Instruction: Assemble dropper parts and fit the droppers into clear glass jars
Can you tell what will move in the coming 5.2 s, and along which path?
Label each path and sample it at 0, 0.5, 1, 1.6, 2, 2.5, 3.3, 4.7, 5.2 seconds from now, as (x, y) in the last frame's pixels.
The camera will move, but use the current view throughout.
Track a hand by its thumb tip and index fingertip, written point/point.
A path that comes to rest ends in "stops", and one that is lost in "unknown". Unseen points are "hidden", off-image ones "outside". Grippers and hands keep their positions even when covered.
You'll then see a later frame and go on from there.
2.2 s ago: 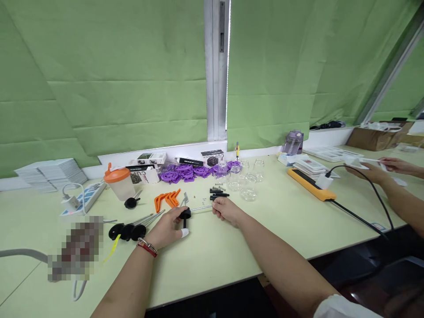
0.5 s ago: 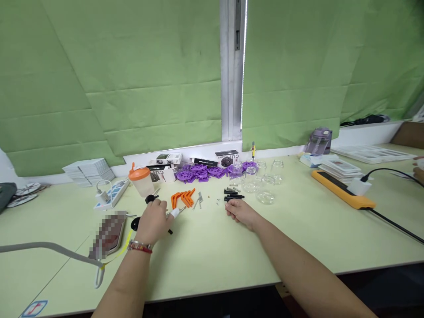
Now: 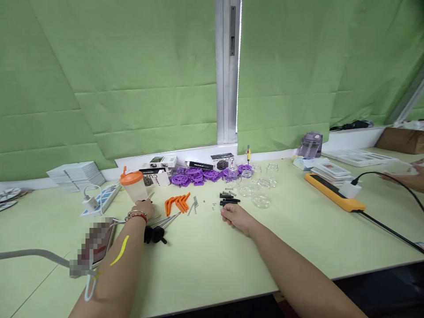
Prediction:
black round-headed assembly with metal rod: (147, 202) (148, 203) (201, 219) (200, 218) (194, 223) stops
left hand: (155, 205)/(154, 204) (147, 206)/(149, 204) (192, 229)/(206, 223) (193, 216)/(193, 207) (196, 217)/(199, 217) (195, 221)/(199, 222) (194, 218)/(196, 220) (195, 218)/(198, 215) (195, 218)/(199, 217)
right hand: (220, 211)/(224, 216) (220, 211)/(225, 216) (222, 203)/(224, 211) (222, 207)/(224, 211) (218, 211)/(220, 217) (206, 202)/(203, 204) (222, 213)/(222, 210) (221, 214)/(222, 214) (222, 215)/(223, 215)

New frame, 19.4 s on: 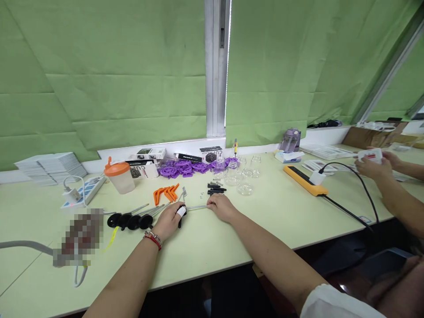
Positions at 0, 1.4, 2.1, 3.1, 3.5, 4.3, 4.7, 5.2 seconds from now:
black round-headed assembly with metal rod: (184, 210) (183, 210) (181, 211) (129, 201) (128, 202) stops
short black plastic tube: hidden hidden hidden hidden (213, 196) (209, 202) (200, 204) (193, 206)
left hand: (185, 208)/(187, 208) (179, 206)/(181, 206) (183, 212)/(184, 207) (135, 196)/(130, 195) unknown
right hand: (208, 206)/(207, 207) (216, 201)/(216, 203) (216, 200)/(216, 203) (216, 200)/(217, 204) (216, 201)/(216, 204) (213, 202)/(211, 202) (204, 208)/(201, 208) (219, 184)/(215, 185)

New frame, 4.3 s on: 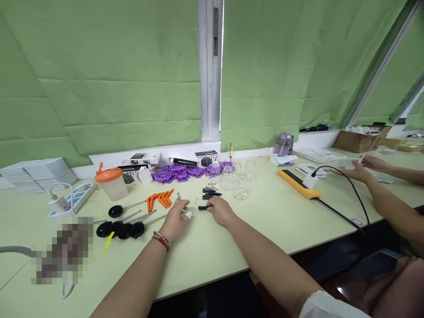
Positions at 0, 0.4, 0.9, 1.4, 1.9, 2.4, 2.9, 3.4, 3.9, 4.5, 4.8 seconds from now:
short black plastic tube: (204, 208) (194, 209) (188, 212) (189, 213) (189, 212) (190, 212) (190, 212) (189, 211) (189, 210) stops
left hand: (189, 212)/(191, 203) (197, 213)/(195, 207) (196, 215)/(194, 213) (196, 217)/(196, 214) (195, 216)/(196, 215) (195, 215)/(196, 214) (195, 216)/(196, 214) (194, 214)/(195, 215) (193, 214)/(195, 213) (191, 211)/(193, 211) (191, 211)/(195, 208)
right hand: (209, 208)/(206, 207) (199, 214)/(196, 214) (214, 188)/(211, 189) (211, 189)/(206, 189) (209, 189)/(207, 189) (207, 189)/(205, 189) (208, 188)/(206, 189) (208, 188)/(206, 189) (205, 186)/(204, 188) (194, 200)/(192, 202) (191, 202)/(189, 205)

